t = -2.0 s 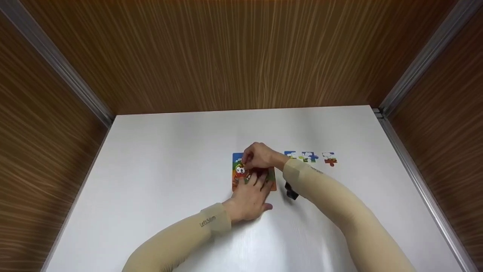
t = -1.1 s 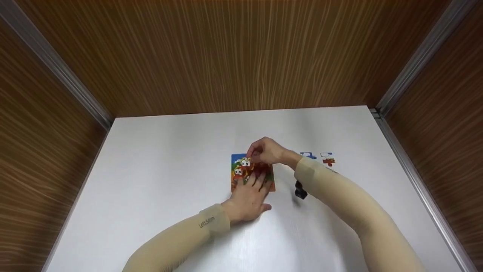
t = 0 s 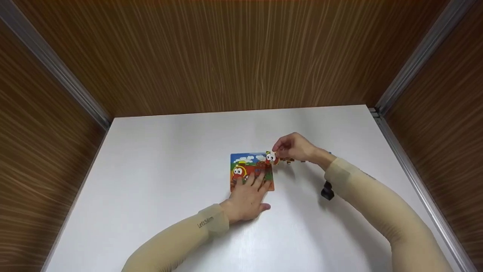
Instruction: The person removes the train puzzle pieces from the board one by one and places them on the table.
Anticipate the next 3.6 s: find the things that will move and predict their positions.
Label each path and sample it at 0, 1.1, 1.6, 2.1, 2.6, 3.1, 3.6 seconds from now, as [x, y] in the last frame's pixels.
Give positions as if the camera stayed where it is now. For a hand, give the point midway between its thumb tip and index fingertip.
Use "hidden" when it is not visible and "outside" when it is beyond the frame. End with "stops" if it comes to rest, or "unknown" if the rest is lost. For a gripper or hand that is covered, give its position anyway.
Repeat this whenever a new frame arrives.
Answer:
puzzle piece with train face: [272, 158] [291, 171] stops
right hand: [279, 152] [296, 165] [296, 166] [296, 165] [295, 166] [295, 165] [291, 159]

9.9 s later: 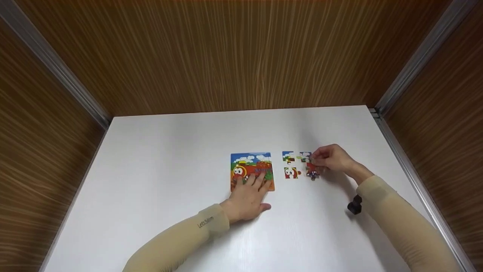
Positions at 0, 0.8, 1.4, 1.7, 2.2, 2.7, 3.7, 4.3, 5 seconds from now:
right hand: [314, 160] [313, 164] [313, 164] [313, 164] [309, 160] [300, 157] [272, 162] [267, 167] [265, 166]

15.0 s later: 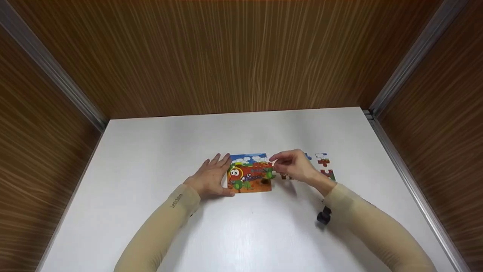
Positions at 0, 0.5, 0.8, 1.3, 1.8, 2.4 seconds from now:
corner puzzle piece with cactus: [268, 173] [284, 177] [290, 185] [291, 192] stops
right hand: [276, 163] [291, 168] [296, 174] [296, 182] [296, 183] [291, 182]

